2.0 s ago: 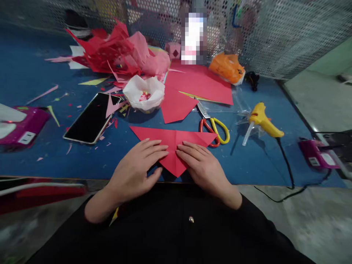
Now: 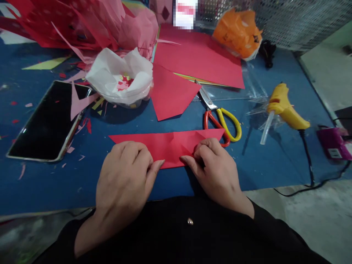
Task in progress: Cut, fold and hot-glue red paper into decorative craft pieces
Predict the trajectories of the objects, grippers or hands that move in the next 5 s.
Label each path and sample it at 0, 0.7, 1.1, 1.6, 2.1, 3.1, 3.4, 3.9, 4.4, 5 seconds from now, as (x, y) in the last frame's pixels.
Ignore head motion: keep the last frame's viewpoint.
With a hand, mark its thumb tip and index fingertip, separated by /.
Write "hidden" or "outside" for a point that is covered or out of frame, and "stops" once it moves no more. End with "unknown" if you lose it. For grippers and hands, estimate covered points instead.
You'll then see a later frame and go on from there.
folded red paper: (171, 148) (170, 146) (172, 150) (168, 154) (167, 147) (173, 44) (189, 52) (167, 35) (130, 36) (199, 58)
scissors with red and yellow handles: (216, 115) (216, 115) (216, 115) (216, 115) (216, 115) (216, 115) (216, 115) (208, 117) (233, 117) (293, 101)
left hand: (161, 159)/(150, 168) (165, 172)/(181, 160) (180, 188)/(183, 162) (156, 197)/(158, 168) (84, 123)/(100, 112) (169, 55)/(172, 59) (201, 70)/(188, 75) (174, 56)/(164, 64) (161, 52)/(155, 61) (209, 82)/(195, 88)
right hand: (183, 154)/(194, 161) (184, 153)/(194, 160) (203, 159)/(208, 143) (193, 188)/(193, 160) (180, 157)/(172, 152) (204, 72)/(204, 70) (209, 72)/(208, 80) (219, 126)/(213, 118) (221, 121)/(232, 104) (247, 82)/(252, 95)

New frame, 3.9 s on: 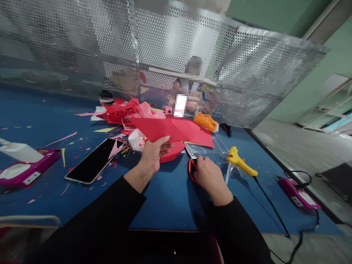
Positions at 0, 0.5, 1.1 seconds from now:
folded red paper: (169, 130) (157, 130) (180, 138)
scissors with red and yellow handles: (193, 164) (203, 163) (214, 155)
left hand: (171, 136)/(168, 137) (167, 134)/(164, 136) (184, 146)/(180, 147)
right hand: (202, 171)/(197, 165) (197, 165)/(204, 156) (197, 147)/(205, 151)

